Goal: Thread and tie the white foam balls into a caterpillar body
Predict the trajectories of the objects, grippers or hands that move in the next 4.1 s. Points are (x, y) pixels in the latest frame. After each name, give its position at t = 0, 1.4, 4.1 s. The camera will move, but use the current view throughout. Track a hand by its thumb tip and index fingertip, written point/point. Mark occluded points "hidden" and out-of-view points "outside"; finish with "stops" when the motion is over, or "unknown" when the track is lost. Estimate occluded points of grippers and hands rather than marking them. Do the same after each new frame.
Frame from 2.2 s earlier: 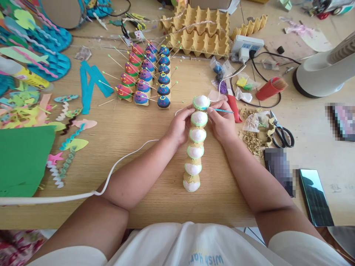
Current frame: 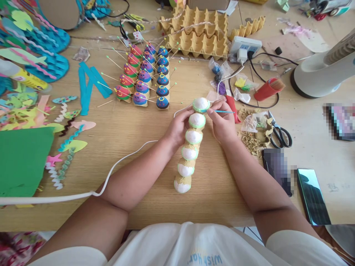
egg carton strip with white and green balls: (191, 146) (194, 147) (185, 149)
left hand: (196, 104)/(197, 105) (196, 110)/(198, 107) (193, 109)/(188, 110)
right hand: (208, 109)/(212, 113) (207, 112)/(211, 115) (203, 117)/(207, 118)

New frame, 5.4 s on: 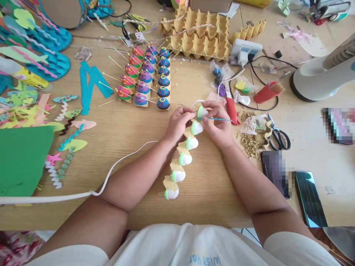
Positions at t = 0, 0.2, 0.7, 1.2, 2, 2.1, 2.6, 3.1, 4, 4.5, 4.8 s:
egg carton strip with white and green balls: (185, 151) (185, 152) (186, 152) (186, 152) (186, 153) (186, 153) (187, 154) (192, 152) (203, 149) stops
thin blue sculpting tool: (218, 120) (218, 119) (218, 117) (219, 118) (219, 115) (219, 116) (219, 114) (228, 109) (220, 111) hidden hidden
right hand: (202, 118)/(206, 120) (204, 118)/(207, 119) (205, 117)/(207, 118) (205, 116)/(207, 117) (205, 114)/(208, 116) (205, 115)/(208, 116) (207, 114)/(210, 114) (227, 100)/(219, 102) (214, 103)/(205, 106) (212, 104)/(204, 107) (213, 105)/(203, 109)

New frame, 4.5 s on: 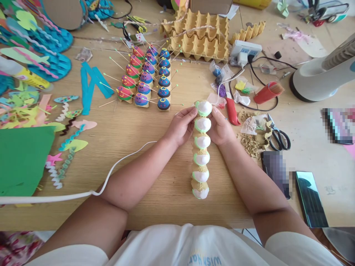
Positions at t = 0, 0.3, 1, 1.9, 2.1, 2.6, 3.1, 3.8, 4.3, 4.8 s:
egg carton strip with white and green balls: (202, 151) (202, 151) (201, 153) (198, 155) (198, 155) (197, 156) (197, 156) (196, 159) (193, 158) (193, 157)
left hand: (200, 106)/(199, 108) (193, 100)/(202, 103) (195, 100)/(200, 110) (191, 103)/(194, 111) (191, 102)/(192, 111) (190, 103)/(193, 110) (190, 102)/(194, 110) (199, 103)/(199, 112) stops
right hand: (212, 105)/(204, 107) (213, 105)/(203, 109) (210, 105)/(204, 112) (208, 109)/(204, 115) (207, 109)/(205, 116) (206, 110)/(205, 117) (206, 110)/(204, 117) (208, 108)/(205, 116) unknown

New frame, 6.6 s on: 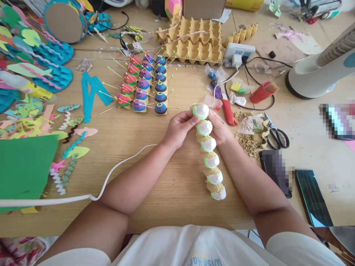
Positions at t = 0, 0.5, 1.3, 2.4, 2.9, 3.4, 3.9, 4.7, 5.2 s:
egg carton strip with white and green balls: (209, 152) (207, 151) (196, 152) (195, 152) (201, 152) (200, 155) (197, 153) (193, 157) (187, 159)
thin blue sculpting tool: (221, 121) (221, 121) (216, 121) (220, 121) (219, 121) (217, 121) (216, 108) stops
left hand: (202, 115)/(197, 115) (199, 112)/(197, 113) (198, 110)/(196, 110) (198, 107)/(195, 111) (189, 105)/(199, 111) (189, 102)/(193, 111) (192, 106)/(192, 112) (198, 111)/(195, 117) (202, 114)/(197, 122)
right hand: (205, 108)/(203, 114) (205, 108)/(202, 114) (205, 114)/(203, 116) (210, 112)/(203, 115) (207, 115)/(203, 113) (204, 117)/(201, 115) (221, 102)/(218, 106) (211, 106)/(213, 109) (219, 98)/(212, 111)

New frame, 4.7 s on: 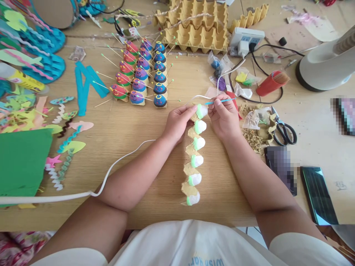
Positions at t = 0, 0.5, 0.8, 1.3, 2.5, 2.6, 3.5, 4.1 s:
egg carton strip with white and green balls: (195, 153) (188, 155) stops
left hand: (200, 104)/(197, 110) (205, 106)/(199, 116) (205, 108)/(200, 115) (206, 106)/(199, 117) stops
right hand: (215, 97)/(216, 102) (224, 89)/(216, 103) (222, 95)/(215, 107) (220, 96)/(213, 108) (219, 95)/(212, 109) (219, 95)/(211, 108) (219, 95)/(213, 108) (222, 93)/(216, 105)

